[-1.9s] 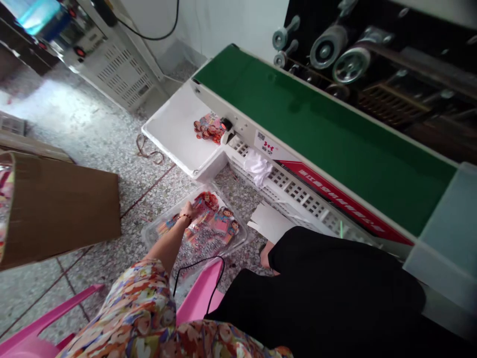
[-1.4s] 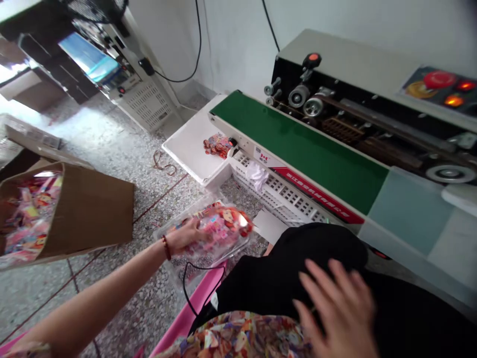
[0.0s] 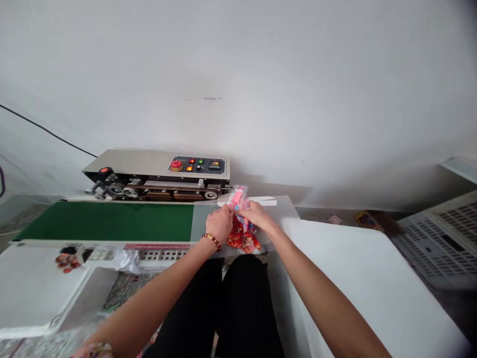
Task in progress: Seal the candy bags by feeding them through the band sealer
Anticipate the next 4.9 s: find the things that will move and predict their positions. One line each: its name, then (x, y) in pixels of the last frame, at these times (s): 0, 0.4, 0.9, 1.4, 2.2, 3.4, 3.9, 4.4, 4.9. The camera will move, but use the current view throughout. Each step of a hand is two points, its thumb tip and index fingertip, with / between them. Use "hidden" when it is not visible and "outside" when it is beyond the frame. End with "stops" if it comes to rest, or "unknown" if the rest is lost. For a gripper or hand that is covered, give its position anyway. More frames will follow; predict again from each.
pink candy bag with red cartoon: hidden hidden (225, 221) (215, 220) (123, 215) hidden hidden hidden hidden
pink candy bag with red cartoon: hidden hidden hidden hidden (202, 218) (58, 214) hidden hidden hidden
pink candy bag with red cartoon: hidden hidden hidden hidden hidden (211, 208) (215, 212) (205, 189) (214, 216)
left hand: (232, 212)/(228, 214) (230, 213)/(234, 203) (225, 219)/(231, 208) (215, 219)/(222, 210) (201, 219)/(206, 209) (223, 220)/(229, 210) (225, 225)/(231, 210) (218, 216)/(206, 193) (212, 219)/(213, 208)
right hand: (234, 213)/(243, 213) (244, 208)/(247, 199) (241, 218)/(239, 205) (232, 218)/(229, 208) (231, 216)/(227, 210) (231, 218)/(224, 210) (234, 197)/(232, 200) (225, 188)/(227, 193) (232, 197)/(229, 201)

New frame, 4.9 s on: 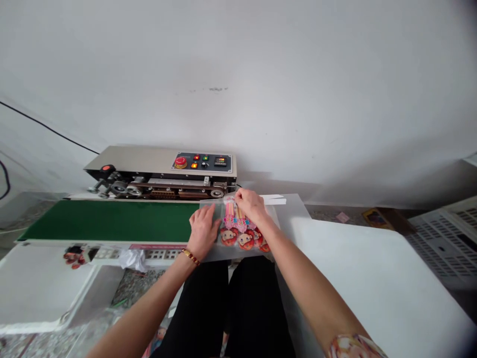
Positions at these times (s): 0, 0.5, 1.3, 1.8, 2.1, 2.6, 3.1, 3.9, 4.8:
bunch of pink and red candy bags: (252, 227) (249, 225) (261, 226) (256, 222) (255, 223) (255, 222) (261, 221) (273, 223) (268, 223)
pink candy bag with red cartoon: (230, 223) (221, 217) (75, 214) (75, 214) (75, 214) hidden hidden hidden hidden
candy bag with yellow and pink sticks: (244, 225) (240, 222) (238, 226) (231, 217) (212, 216) (150, 214) (150, 214) hidden hidden
pink candy bag with red cartoon: hidden hidden hidden hidden hidden (233, 217) (184, 210) (85, 214) hidden
pink candy bag with red cartoon: hidden hidden hidden hidden hidden hidden hidden (235, 217) (145, 214)
left hand: (219, 218)/(219, 206) (227, 216)/(232, 204) (234, 230)/(238, 216) (221, 226)/(232, 211) (201, 222)/(213, 211) (233, 224)/(238, 209) (196, 217)/(200, 209) (231, 220)/(237, 208) (227, 223)/(233, 210)
right hand: (240, 195)/(237, 199) (243, 213)/(239, 209) (242, 215)/(235, 208) (246, 201)/(240, 201) (246, 216)/(241, 209) (252, 211)/(245, 204) (237, 214)/(232, 208) (246, 213)/(238, 207) (258, 216)/(252, 209)

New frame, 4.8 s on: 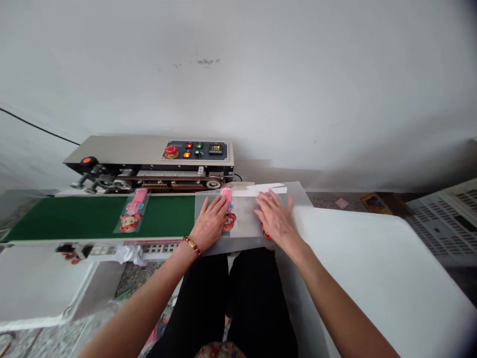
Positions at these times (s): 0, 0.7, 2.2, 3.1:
pink candy bag with red cartoon: (227, 210) (157, 210) hidden hidden
pink candy bag with red cartoon: hidden (235, 212) (187, 210) (67, 211)
pink candy bag with red cartoon: hidden hidden (252, 214) (231, 207)
left hand: (224, 216)/(230, 203) (206, 214)/(212, 204) (176, 207)/(185, 200) (235, 225)/(238, 211)
right hand: (257, 208)/(251, 200) (235, 208)/(230, 198) (255, 218)/(250, 208) (244, 192)/(235, 195)

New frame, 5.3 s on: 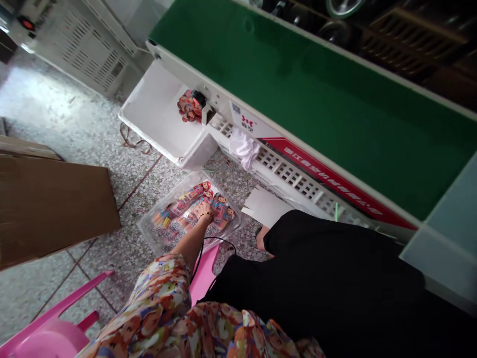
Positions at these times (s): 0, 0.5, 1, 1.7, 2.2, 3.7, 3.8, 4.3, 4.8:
bunch of pink and blue candy bags: hidden hidden (196, 220) hidden outside outside outside outside outside
yellow and blue candy bag: hidden hidden hidden hidden hidden outside outside (404, 76) (404, 76)
pink and blue candy bag: hidden hidden hidden hidden hidden hidden hidden outside (468, 138)

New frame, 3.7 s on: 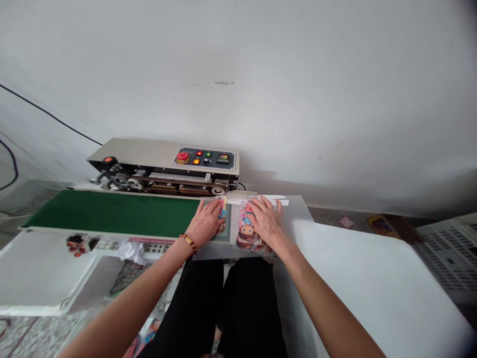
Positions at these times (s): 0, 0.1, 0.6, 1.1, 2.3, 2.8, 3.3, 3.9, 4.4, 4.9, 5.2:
yellow and blue candy bag: (221, 215) (211, 213) (147, 209) (147, 209) hidden hidden hidden hidden hidden hidden hidden
pink and blue candy bag: hidden hidden (233, 218) (187, 209) hidden hidden hidden hidden hidden hidden hidden
pink and blue candy bag: hidden hidden hidden hidden (213, 214) (150, 209) (150, 209) hidden hidden hidden hidden
left hand: (221, 218)/(223, 206) (211, 217)/(214, 206) (231, 220)/(236, 207) (202, 214)/(208, 204) (210, 217)/(214, 206) (228, 221)/(233, 209) (227, 224)/(227, 201) (226, 200)/(222, 203) (228, 200)/(221, 202) (223, 216)/(230, 204) (226, 218)/(230, 203)
right hand: (251, 210)/(246, 205) (248, 210)/(243, 205) (248, 209)/(243, 205) (234, 210)/(229, 205) (250, 215)/(244, 209) (241, 211)/(236, 207) (242, 196)/(236, 199) (232, 194)/(231, 200) (237, 194)/(238, 194) (237, 198)/(236, 199) (246, 201)/(243, 198)

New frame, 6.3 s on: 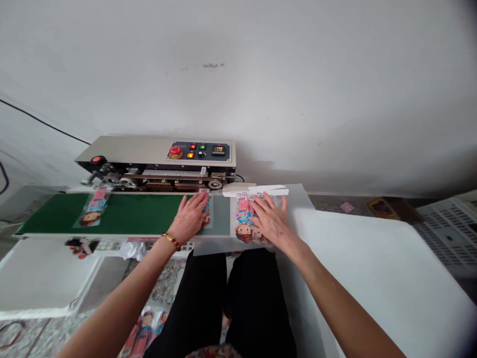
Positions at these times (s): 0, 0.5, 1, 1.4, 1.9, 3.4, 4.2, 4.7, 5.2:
bunch of pink and blue candy bags: (255, 219) (254, 217) (254, 218) (255, 217) (253, 218) (254, 219) (263, 221) (264, 219) (268, 216)
pink and blue candy bag: (204, 210) (136, 209) (136, 209) hidden hidden hidden hidden hidden hidden
pink and blue candy bag: hidden (232, 213) (231, 213) (231, 213) (222, 210) hidden hidden hidden hidden
pink and blue candy bag: hidden hidden hidden hidden (242, 216) (210, 209) (106, 207) (106, 207) hidden
pink and blue candy bag: hidden hidden hidden hidden hidden (245, 219) (232, 212) (229, 209) (174, 208)
pink and blue candy bag: hidden hidden hidden hidden hidden hidden hidden (261, 218) (234, 212)
left hand: (203, 212)/(209, 199) (231, 216)/(237, 202) (230, 217)/(235, 202) (230, 217)/(234, 203) (218, 212)/(223, 199) (205, 215)/(211, 206) (230, 218)/(236, 205) (227, 216)/(233, 204) (203, 212)/(209, 204)
right hand: (252, 213)/(248, 204) (242, 202)/(237, 198) (240, 192)/(231, 194) (244, 194)/(237, 196) (253, 209)/(247, 204) (255, 211)/(248, 205) (243, 192)/(235, 192) (261, 201)/(253, 198) (239, 202)/(232, 197)

